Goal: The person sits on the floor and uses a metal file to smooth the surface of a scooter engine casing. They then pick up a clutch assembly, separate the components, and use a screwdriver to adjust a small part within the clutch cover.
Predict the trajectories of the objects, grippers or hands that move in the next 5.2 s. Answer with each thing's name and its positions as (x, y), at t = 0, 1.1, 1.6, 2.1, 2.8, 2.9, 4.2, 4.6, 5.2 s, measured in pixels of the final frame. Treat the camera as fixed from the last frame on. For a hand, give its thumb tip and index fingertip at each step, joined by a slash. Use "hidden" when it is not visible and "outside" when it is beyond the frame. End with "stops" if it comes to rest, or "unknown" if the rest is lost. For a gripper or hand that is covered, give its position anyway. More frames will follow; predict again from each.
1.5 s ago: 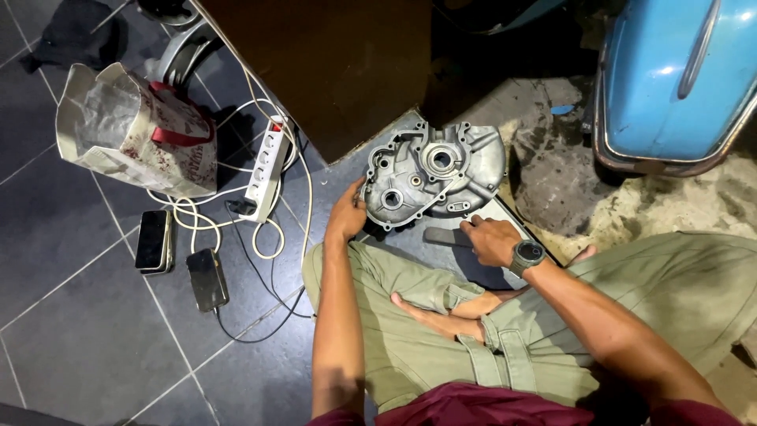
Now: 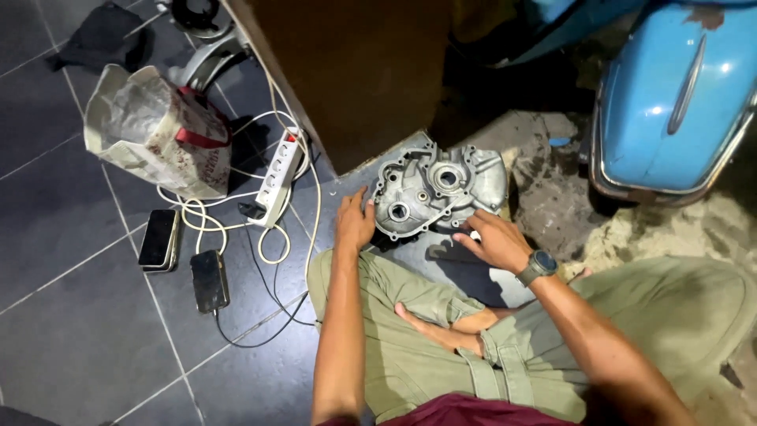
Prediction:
smaller silver crankcase half with round flywheel housing: (439, 189) (419, 194) stops
larger silver crankcase half with mounting arm and studs: (207, 33) (207, 33) hidden hidden (178, 85) (175, 84) (215, 44) (190, 68) (116, 138)
white tote bag with red handles: (157, 130) (157, 130) (157, 130) (157, 130) (243, 191) (245, 193) (201, 200) (175, 185) (188, 175)
left hand: (370, 203)/(367, 189) (235, 226)/(225, 204) (149, 146)/(131, 150) (119, 145)/(115, 146) (134, 130)/(134, 122) (141, 124)/(142, 114) (133, 189)/(134, 185) (112, 201)/(118, 200) (120, 171)/(184, 173)
right hand: (461, 236)/(470, 234) (297, 137)/(296, 129) unknown

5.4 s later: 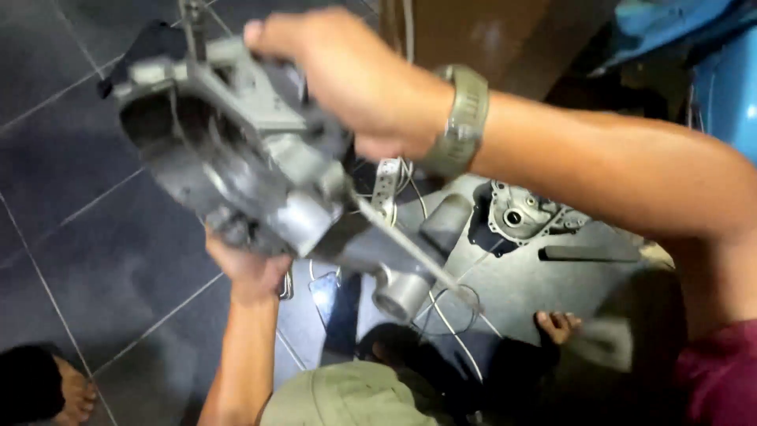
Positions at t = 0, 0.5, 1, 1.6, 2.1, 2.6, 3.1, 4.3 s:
smaller silver crankcase half with round flywheel housing: (530, 213) (530, 213) (530, 213) (530, 213) (519, 164) (511, 157) (521, 154) (562, 133)
larger silver crankcase half with mounting arm and studs: (248, 160) (409, 248) (588, 211) outside outside outside outside outside
white tote bag with red handles: (277, 147) (353, 135) stops
left hand: (240, 225)/(280, 221) (330, 289)/(348, 288) (465, 244)/(468, 250) (533, 213)/(518, 210) (585, 166)/(582, 159) (573, 168)/(577, 147) (594, 201)/(593, 138) (721, 262)/(681, 123)
right hand: (262, 43)/(262, 81) (605, 206)/(579, 238) outside outside outside outside outside outside

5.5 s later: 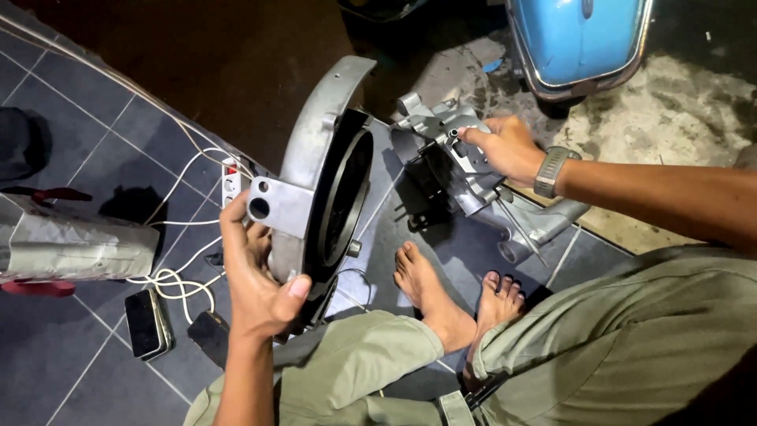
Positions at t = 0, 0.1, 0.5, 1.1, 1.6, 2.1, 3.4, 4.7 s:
smaller silver crankcase half with round flywheel housing: (319, 195) (323, 196) (329, 190) (334, 191) (338, 198) (332, 222) (365, 191) (348, 190)
larger silver crankcase half with mounting arm and studs: (459, 160) (458, 160) (453, 158) (451, 157) (449, 160) (441, 165) (520, 270) (430, 134)
left hand: (308, 284)/(259, 188) (310, 279)/(263, 188) (320, 279)/(271, 190) (321, 282)/(273, 191) (326, 285)/(276, 190) (314, 310)/(265, 201) (219, 235)/(255, 170) (336, 138)/(338, 137)
right hand: (466, 136)/(473, 146) (463, 139)/(470, 149) (458, 139)/(466, 151) (460, 134)/(469, 146) (447, 143)/(463, 134) (446, 169)/(469, 116) (417, 165)/(441, 110) (450, 148)/(449, 117)

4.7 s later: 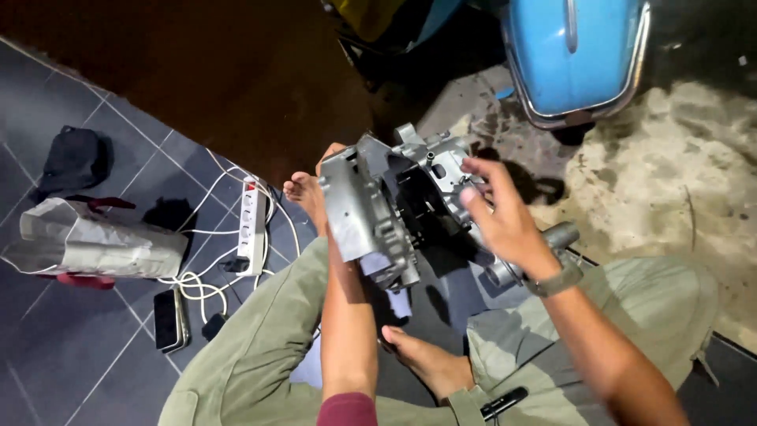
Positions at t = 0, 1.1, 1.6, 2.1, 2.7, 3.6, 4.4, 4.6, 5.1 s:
smaller silver crankcase half with round flywheel housing: (364, 218) (357, 213) (365, 230) (370, 215) (375, 221) (379, 214) (385, 209) (386, 212) (383, 220)
larger silver crankcase half with mounting arm and studs: (442, 180) (440, 159) (446, 173) (444, 170) stops
left hand: (356, 165)/(357, 164) (346, 161)/(341, 156) (306, 184)/(289, 172) (353, 166)/(359, 165) (345, 202)/(354, 168) (363, 170)/(361, 162) (369, 170)/(367, 158) stops
right hand: (463, 193)/(466, 159) (463, 207)/(480, 150) (448, 219)/(475, 162) (443, 222)/(470, 175) (446, 223)/(472, 175) (446, 227)/(470, 175) (463, 208)/(473, 176) stops

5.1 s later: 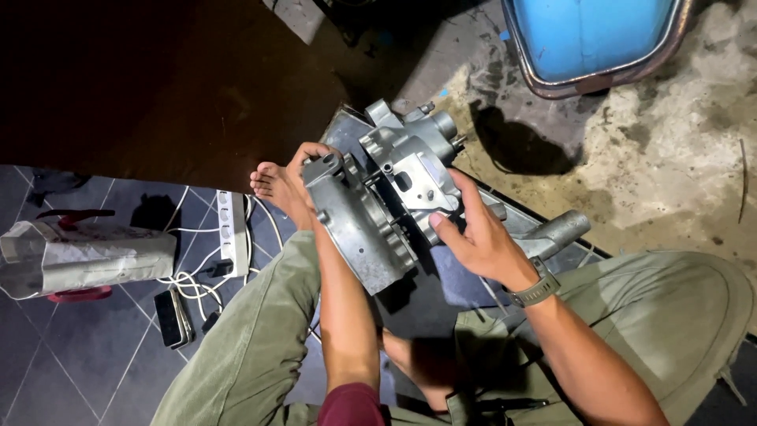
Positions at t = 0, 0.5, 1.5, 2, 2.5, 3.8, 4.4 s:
smaller silver crankcase half with round flywheel housing: (356, 224) (353, 229) (347, 239) (347, 246) (344, 260) (336, 249) (348, 242)
larger silver crankcase half with mounting arm and studs: (414, 169) (416, 167) (420, 172) (420, 172) (427, 184) (433, 183) (426, 188)
left hand: (332, 168)/(334, 156) (324, 164)/(323, 163) (319, 175)/(323, 166) (319, 178)/(323, 171) (317, 204)/(317, 180) (317, 182)/(321, 167) (329, 174)/(330, 160)
right hand: (438, 224)/(450, 176) (438, 231)/(450, 177) (424, 251)/(446, 180) (426, 226)/(444, 196) (430, 234)/(456, 221) (434, 231)/(460, 219) (434, 229)/(459, 218)

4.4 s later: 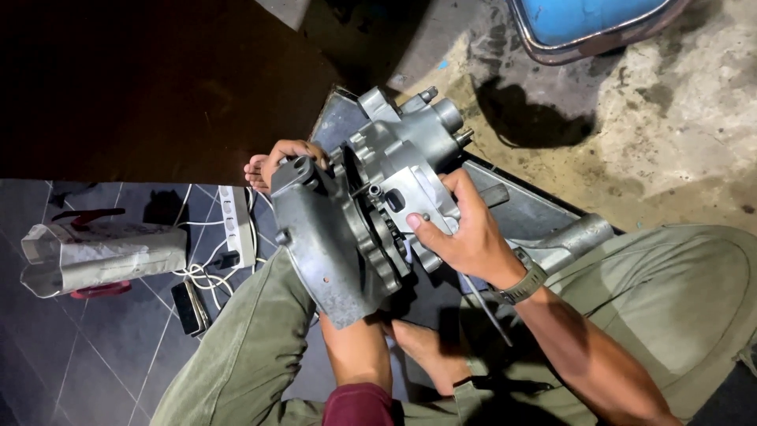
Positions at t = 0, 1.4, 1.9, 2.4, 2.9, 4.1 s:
smaller silver crankcase half with round flywheel housing: (335, 238) (373, 218) (405, 186) (422, 131) (437, 97) (486, 96)
larger silver crankcase half with mounting arm and studs: (405, 180) (402, 172) (437, 140) (458, 84) (471, 61) (518, 52)
left hand: (308, 170)/(309, 155) (284, 176)/(266, 151) (270, 157)/(263, 163) (368, 92)/(375, 70) (380, 59)/(384, 41) (437, 69)/(428, 42)
right hand: (415, 223)/(441, 209) (409, 222)/(432, 201) (448, 184)/(471, 163) (468, 116)/(490, 94) (480, 86)/(501, 66) (530, 77)/(547, 59)

